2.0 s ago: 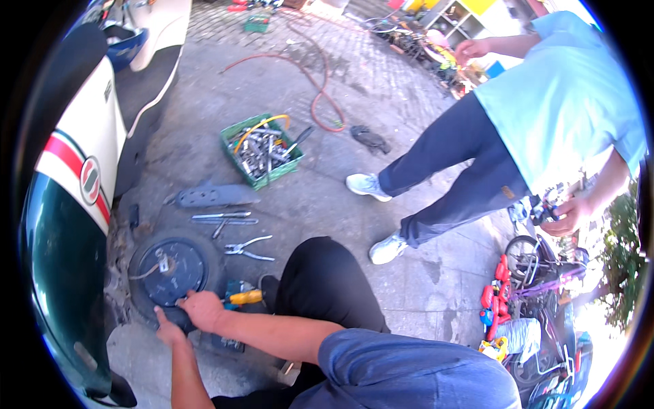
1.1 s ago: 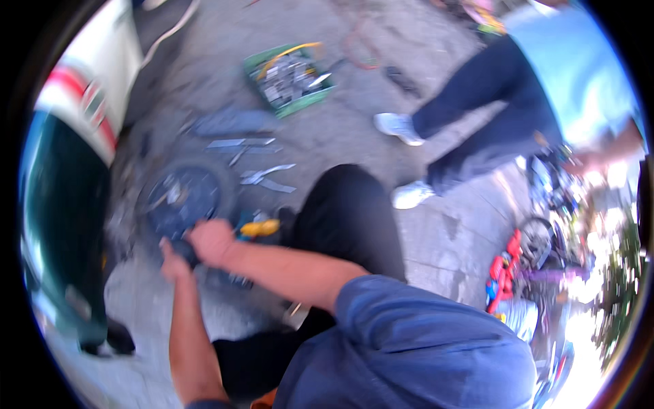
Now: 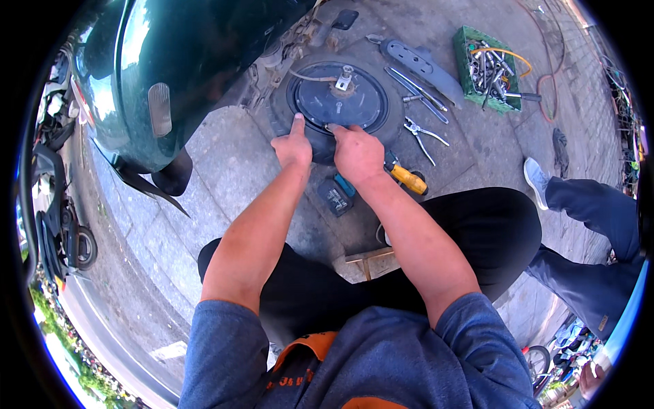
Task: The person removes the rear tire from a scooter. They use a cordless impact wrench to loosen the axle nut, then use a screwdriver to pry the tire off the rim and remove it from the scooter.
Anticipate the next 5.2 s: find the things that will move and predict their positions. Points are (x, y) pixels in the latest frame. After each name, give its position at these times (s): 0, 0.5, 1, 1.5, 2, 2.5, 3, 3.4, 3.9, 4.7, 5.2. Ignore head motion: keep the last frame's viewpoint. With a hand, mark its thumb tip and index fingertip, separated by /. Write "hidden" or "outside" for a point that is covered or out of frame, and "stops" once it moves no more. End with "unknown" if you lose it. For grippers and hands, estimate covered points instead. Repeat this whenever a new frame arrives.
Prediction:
left hand: (299, 114)/(290, 138) (300, 113)/(289, 138) (300, 113)/(289, 138) (299, 114)/(289, 138) (299, 114)/(288, 139) (297, 113)/(286, 139) (297, 114)/(285, 140) (297, 113)/(282, 140) (295, 117)/(304, 127) stops

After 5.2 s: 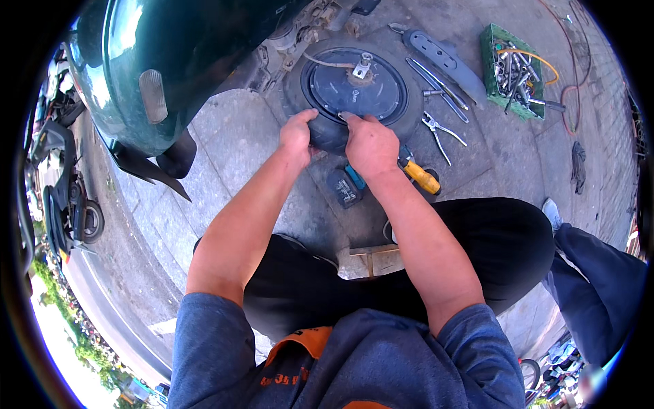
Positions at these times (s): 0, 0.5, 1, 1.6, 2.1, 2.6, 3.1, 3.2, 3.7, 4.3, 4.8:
yellow-handled screwdriver: (409, 166) (409, 166) (409, 165) (409, 165) (407, 163) (404, 158) (394, 160) (393, 161) (402, 166) (399, 157) (406, 165)
teal cordless impact wrench: (354, 178) (354, 178) (354, 178) (354, 178) (354, 178) (358, 184) (400, 157) (409, 156) (438, 149) (424, 176) (424, 176)
left hand: (313, 109)/(319, 114) (316, 109)/(318, 113) (315, 109)/(318, 116) (313, 108)/(316, 114) (314, 104)/(315, 113) (351, 177)/(335, 156) (384, 172)/(373, 156) (389, 178)/(378, 162) (426, 167)/(413, 156) (288, 143)/(302, 144) (324, 113)/(321, 123)

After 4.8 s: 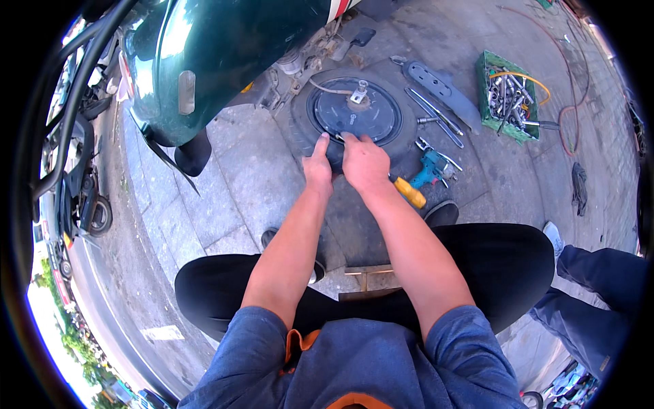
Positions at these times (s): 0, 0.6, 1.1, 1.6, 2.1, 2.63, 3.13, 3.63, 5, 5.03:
scooter wheel with black tire: (354, 118) (354, 138) (318, 144) (340, 128) (332, 128) (342, 131) (336, 132) (338, 135) (331, 126) (332, 126)
yellow-handled screwdriver: (399, 183) (438, 179) (403, 126) (419, 143) (420, 151) (391, 96) (383, 153) (493, 165) (482, 154) (482, 154)
flat metal tire lever: (435, 119) (435, 119) (435, 119) (435, 119) (435, 119) (435, 119) (435, 119) (435, 119) (516, 86) (529, 85)
left hand: (326, 134)/(325, 145) (319, 145)/(331, 149) (316, 153)/(290, 95) (338, 116)/(321, 76) (324, 115)/(306, 78) (332, 129)/(320, 95) (320, 118)/(310, 92) (309, 125)/(294, 94) (332, 111)/(311, 87) (333, 111)/(311, 87)
right hand: (349, 149)/(349, 135) (391, 170)/(386, 135) (335, 141)/(326, 101) (402, 137)/(404, 137) (436, 172)/(423, 147) (396, 97)/(392, 93) (420, 187)/(402, 157) (500, 179)/(503, 170) (554, 57)/(545, 47) (539, 59)/(530, 52)

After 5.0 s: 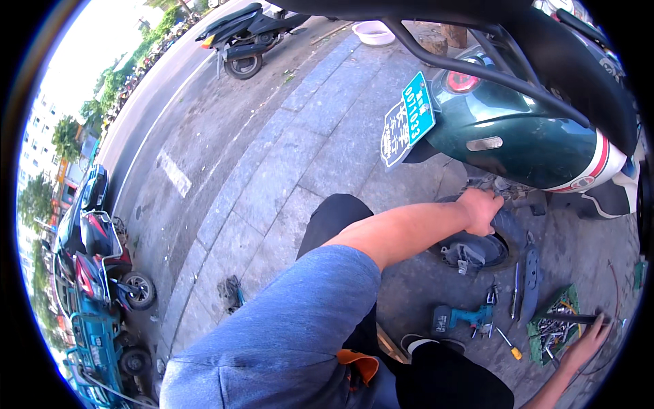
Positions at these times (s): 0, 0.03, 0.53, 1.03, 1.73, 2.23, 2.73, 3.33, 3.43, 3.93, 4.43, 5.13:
yellow-handled screwdriver: (509, 344) (509, 344) (509, 344) (509, 344) (509, 344) (509, 344) (509, 339) (492, 356) (498, 354) (532, 287) (532, 272) (528, 272)
flat metal tire lever: (572, 318) (578, 323) (512, 246) (504, 260) (445, 225) (430, 224) (446, 224) (445, 224) (448, 226) stops
left hand: (489, 231)/(494, 205) (489, 232)/(494, 206) (485, 220)/(490, 197) (491, 217)/(492, 187) (496, 220)/(502, 186) (480, 227)/(505, 194) (471, 222)/(504, 191) (472, 222)/(503, 191) (474, 223)/(504, 192) stops
right hand: (603, 320)/(605, 311) (595, 314)/(595, 307) (518, 269)/(518, 263) (492, 289)/(493, 302) (401, 217)/(414, 232) (402, 225)/(418, 233) (502, 345)/(507, 346) (487, 365)/(495, 364) (491, 363)/(497, 360) (532, 299)/(534, 285) (539, 276)/(533, 272) (529, 277)/(527, 275)

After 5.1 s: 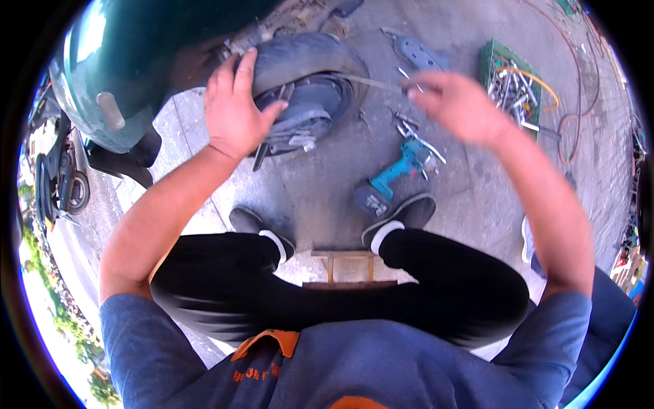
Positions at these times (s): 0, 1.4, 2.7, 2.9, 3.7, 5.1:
yellow-handled screwdriver: (396, 89) (420, 101) (343, 147) (397, 128) (408, 98) (389, 108)
right hand: (406, 94)/(404, 88) (425, 107)/(430, 104) (328, 164)/(341, 157) (403, 148)/(408, 140) (410, 105)/(402, 97) (394, 131)/(391, 115)

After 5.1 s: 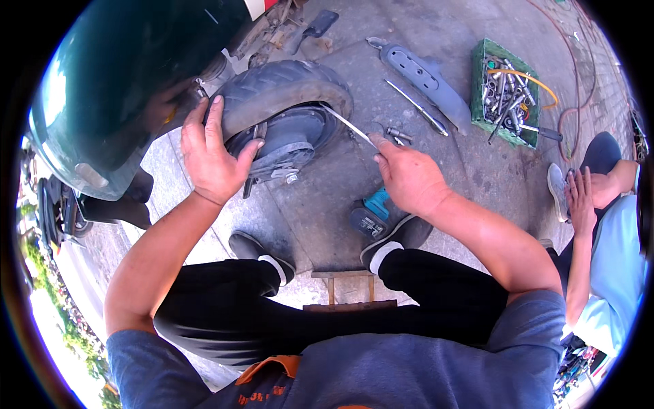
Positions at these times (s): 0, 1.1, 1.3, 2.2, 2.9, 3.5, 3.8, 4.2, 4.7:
scooter wheel with black tire: (285, 121) (281, 125) (281, 126) (285, 122) (275, 142) (291, 145) (279, 157) (275, 163) (273, 150)
yellow-handled screwdriver: (368, 140) (325, 152) (327, 171) (365, 139) (309, 178) (290, 214) (332, 256) (359, 232) (297, 175)
flat metal tire lever: (253, 162) (244, 168) (246, 171) (250, 166) (249, 194) (248, 221) stops
left hand: (256, 140)/(220, 94) (257, 140)/(222, 97) (257, 138)/(221, 95) (255, 141)/(220, 101) (282, 158)/(249, 112) (280, 173)/(242, 143) (264, 179)/(234, 127) (263, 163)/(248, 114) (257, 136)/(233, 92)
right hand: (380, 156)/(377, 138) (319, 170)/(326, 153) (327, 193)/(331, 179) (366, 144)/(379, 156) (312, 149)/(303, 152) (284, 184)/(280, 194) (317, 263)/(321, 238) (361, 253)/(360, 216) (311, 208)/(306, 174)

